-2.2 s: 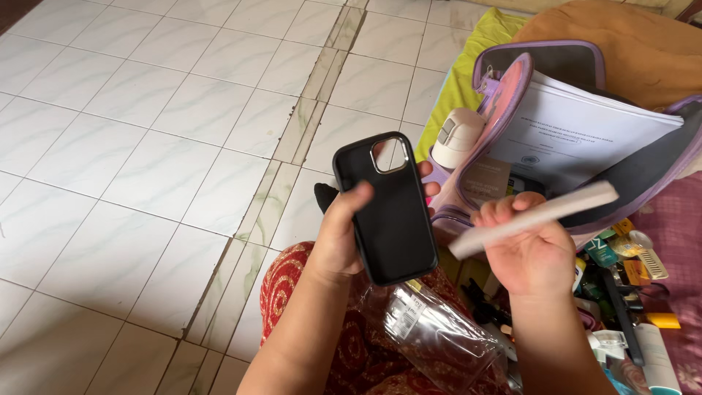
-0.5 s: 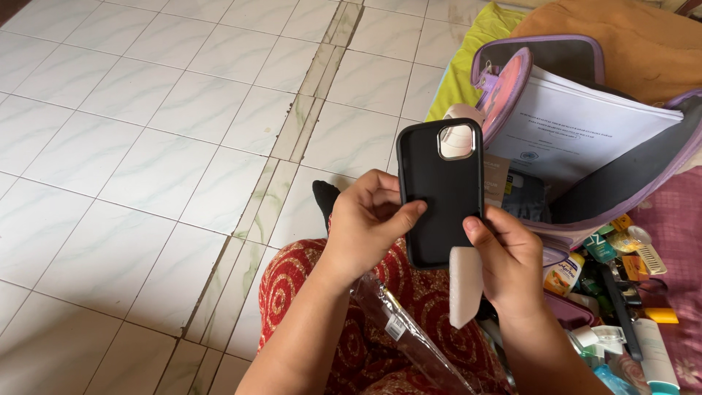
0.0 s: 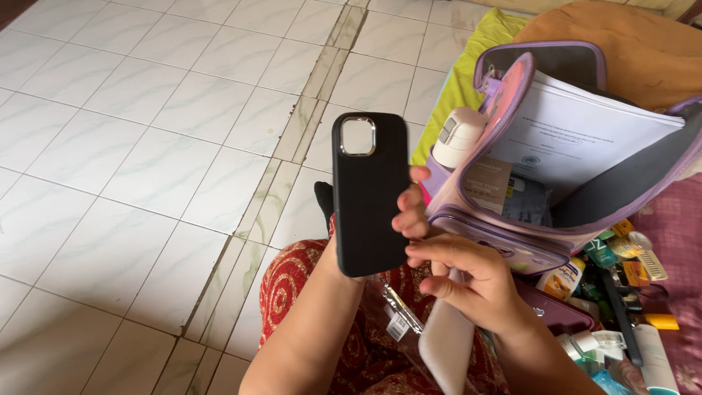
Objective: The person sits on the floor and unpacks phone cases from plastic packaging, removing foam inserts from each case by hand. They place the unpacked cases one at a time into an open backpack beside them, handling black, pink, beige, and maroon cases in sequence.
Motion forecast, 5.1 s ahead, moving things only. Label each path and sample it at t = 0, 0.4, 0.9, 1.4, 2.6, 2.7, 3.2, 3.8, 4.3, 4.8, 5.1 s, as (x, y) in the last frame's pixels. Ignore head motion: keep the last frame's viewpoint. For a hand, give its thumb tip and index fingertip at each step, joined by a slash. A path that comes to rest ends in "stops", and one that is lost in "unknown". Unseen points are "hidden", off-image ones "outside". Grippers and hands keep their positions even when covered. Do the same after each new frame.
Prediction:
black phone case: (372, 194) (380, 196) (385, 192) (385, 196) (380, 193) (381, 191) (383, 184) (387, 184) (391, 186) (397, 188) (389, 191)
white foam insert: (448, 338) (459, 329) (412, 308) (415, 318) (447, 324) (436, 327) (436, 330) (428, 332) (425, 338) (417, 342) (432, 322)
left hand: (369, 170)/(424, 172) (379, 173)/(443, 181) (387, 157)/(436, 170) (413, 176)/(434, 155) (401, 185)/(439, 174) (389, 168)/(439, 168) (386, 160)/(435, 159) (393, 152)/(440, 155) (399, 159)/(447, 166) (395, 157)/(449, 168) (395, 166)/(437, 164)
right hand: (424, 288)/(417, 252) (441, 268)/(438, 254) (371, 279)/(370, 204) (360, 274)/(377, 187) (438, 256)/(447, 208) (416, 268)/(410, 222) (418, 277)/(420, 228) (410, 274)/(404, 236) (424, 281)/(429, 254) (417, 282)/(429, 247) (440, 261)/(460, 212)

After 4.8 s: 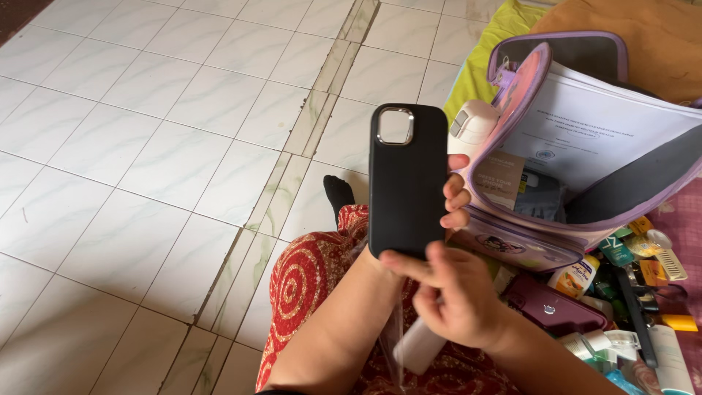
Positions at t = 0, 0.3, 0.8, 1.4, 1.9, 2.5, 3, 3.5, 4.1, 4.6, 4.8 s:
black phone case: (407, 182) (399, 186) (421, 194) (447, 186) (476, 177) (434, 177) (496, 231) (439, 299) (415, 308) (445, 297) (454, 289)
white foam insert: (426, 338) (441, 318) (440, 323) (574, 227) (489, 178) (435, 178) (504, 231) (440, 297) (415, 308) (445, 297) (454, 289)
clear plastic sleeve with barcode: (393, 346) (393, 346) (393, 346) (393, 346) (393, 346) (393, 346) (393, 346) (393, 346) (393, 346) (393, 346) (394, 288)
left hand: (405, 151)/(460, 163) (405, 161)/(448, 158) (420, 168)/(459, 169) (424, 175)/(420, 170) (467, 203)/(460, 187) (419, 172)/(408, 157) (378, 157)/(385, 154) (385, 153)/(384, 147) (377, 145)/(377, 140) (376, 214)/(376, 199) (371, 215)/(387, 211)
right hand: (426, 278)/(439, 242) (450, 257)/(471, 206) (448, 262)/(479, 208) (598, 176)/(532, 168) (522, 156)/(519, 154) (454, 168)/(458, 147) (500, 206)/(463, 206) (445, 268)/(413, 266) (425, 301)/(416, 292) (461, 293)/(444, 270) (470, 283)/(454, 261)

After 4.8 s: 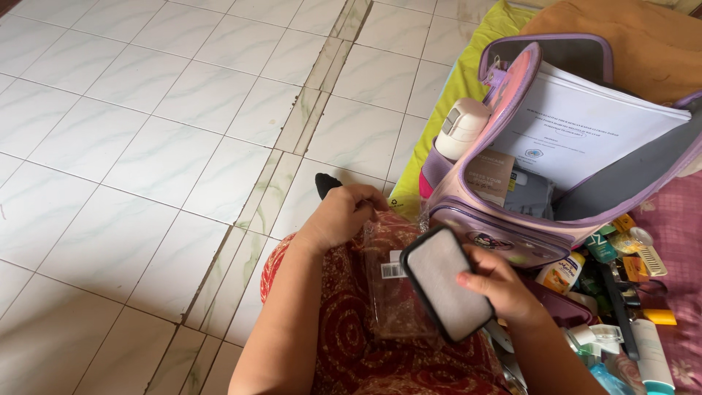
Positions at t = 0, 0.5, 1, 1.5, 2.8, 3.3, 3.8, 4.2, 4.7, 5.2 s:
black phone case: (448, 283) (480, 149) (455, 161) (446, 169) (404, 229) (398, 252) (409, 253) (407, 259) (421, 270) (428, 275)
white foam insert: (448, 283) (480, 151) (456, 165) (446, 172) (404, 230) (398, 253) (408, 254) (407, 260) (421, 271) (428, 277)
clear plastic sleeve with barcode: (397, 276) (430, 276) (431, 273) (418, 279) (407, 247) (413, 255) (419, 251) (417, 257) (432, 269) (439, 275)
left hand: (367, 209)/(384, 205) (392, 209)/(397, 189) (397, 214)/(400, 188) (395, 219)/(397, 186) (390, 196)/(404, 177) (402, 212)/(411, 175) (406, 218)/(408, 166) (403, 209)/(408, 195) (400, 209)/(409, 205) (393, 209)/(398, 212)
right hand: (464, 277)/(448, 255) (478, 173)/(507, 119) (458, 174)/(475, 122) (453, 181)/(471, 107) (437, 199)/(429, 180) (437, 235)/(458, 172) (448, 205)/(448, 201) (441, 214)/(435, 202) (449, 213)/(445, 203) (458, 215)/(461, 218)

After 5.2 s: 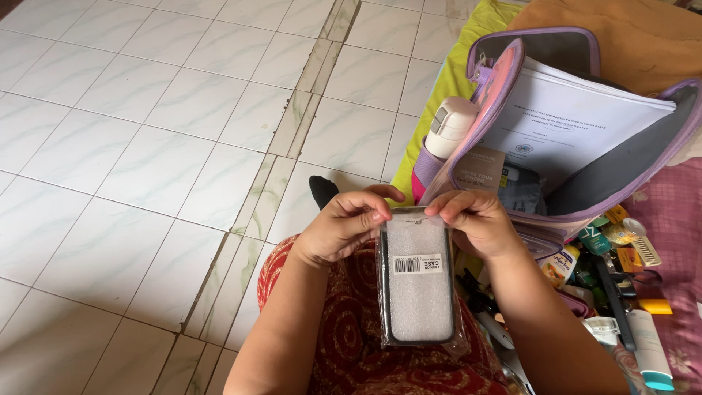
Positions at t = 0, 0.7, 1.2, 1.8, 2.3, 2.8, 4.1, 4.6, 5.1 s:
black phone case: (419, 276) (418, 262) (403, 245) (401, 228) (407, 237) (401, 236) (426, 212) (423, 220) (481, 193)
white foam insert: (419, 278) (418, 263) (403, 246) (401, 229) (407, 238) (401, 237) (426, 213) hidden hidden
clear plastic sleeve with barcode: (419, 276) (418, 262) (403, 245) (401, 228) (407, 237) (401, 236) (426, 212) (423, 220) (481, 193)
left hand: (380, 213)/(385, 215) (362, 193)/(369, 212) (398, 193)/(396, 194) (393, 201)/(385, 194) (400, 210)/(394, 197) (375, 199)/(386, 196) (391, 206)/(369, 166) (413, 227)/(424, 202) (426, 182)/(453, 172)
right hand: (446, 215)/(449, 218) (465, 208)/(457, 213) (431, 216)/(440, 217) (432, 204)/(440, 207) (410, 213)/(418, 184) (434, 204)/(421, 195) (456, 203)/(459, 185) (470, 211)/(483, 169) (505, 206)/(505, 185)

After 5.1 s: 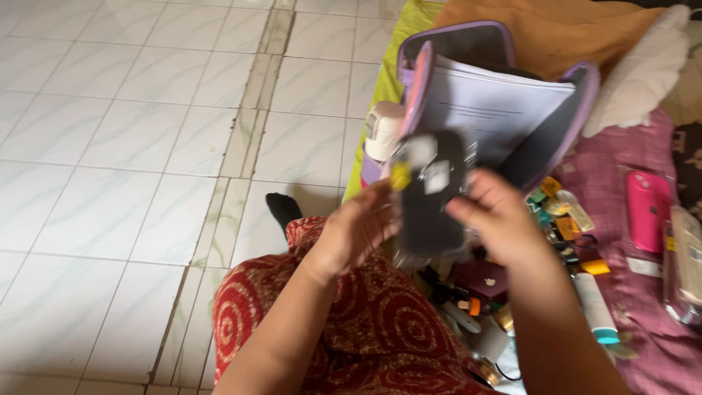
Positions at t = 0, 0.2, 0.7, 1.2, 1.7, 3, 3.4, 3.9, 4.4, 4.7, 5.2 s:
black phone case: (431, 193) (503, 146) (482, 168) (467, 181) (464, 172) hidden (482, 179) stops
clear plastic sleeve with barcode: (431, 193) (503, 146) (482, 168) (467, 181) (464, 172) hidden (482, 179) stops
pink phone case in plastic packaging: (647, 212) (647, 212) (647, 212) (647, 212) (647, 212) (647, 212) (647, 212) (661, 179) (639, 134) (404, 163) (355, 191)
left hand: (373, 193)/(399, 179) (426, 206)/(436, 178) (463, 222)/(467, 200) (465, 225)/(472, 198) (457, 202)/(465, 189) (456, 191)/(461, 169) (485, 195)/(495, 181) (479, 238)/(502, 219) (468, 202)/(471, 187) (388, 212)/(393, 195) (330, 234)/(334, 220)
right hand: (453, 204)/(451, 183) (517, 158)/(523, 137) (497, 166)/(510, 150) (485, 185)/(491, 179) (473, 195)/(479, 196) (473, 161)/(469, 142) (662, 203)/(676, 193) (654, 208)/(671, 195) (638, 197)/(638, 179) (443, 218)/(441, 191) (393, 223)/(389, 210)

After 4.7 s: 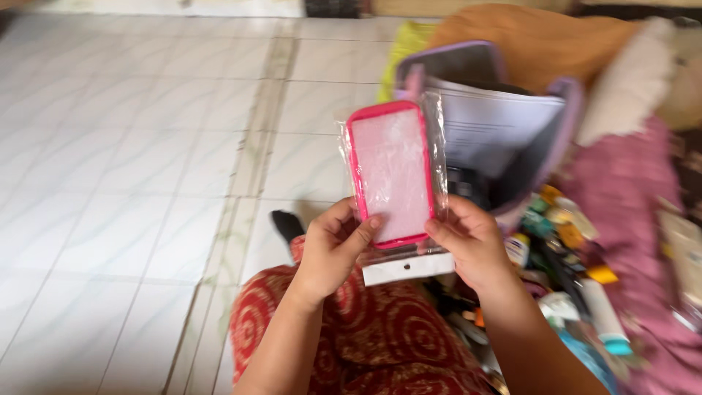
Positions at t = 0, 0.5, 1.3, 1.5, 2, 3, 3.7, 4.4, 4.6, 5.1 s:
pink phone case in plastic packaging: (392, 176) (347, 202) (304, 259) (307, 258) (320, 225) (330, 238) (338, 248) (352, 257) (356, 251) (341, 255)
left hand: (376, 222)/(381, 206) (322, 244)/(326, 231) (290, 228)/(350, 240) (295, 225)/(357, 242) (298, 223)/(297, 227) (313, 233)/(309, 232) (339, 246)/(321, 226) (352, 265)/(302, 206) (338, 246)/(311, 218) (321, 218)/(329, 207)
right hand: (431, 227)/(429, 201) (384, 233)/(380, 220) (356, 280)/(341, 255) (364, 272)/(353, 246) (377, 239)/(376, 207) (366, 203)/(365, 200) (366, 197)/(366, 195) (399, 160)/(396, 161) (385, 165)/(382, 164) (370, 170)/(367, 168)

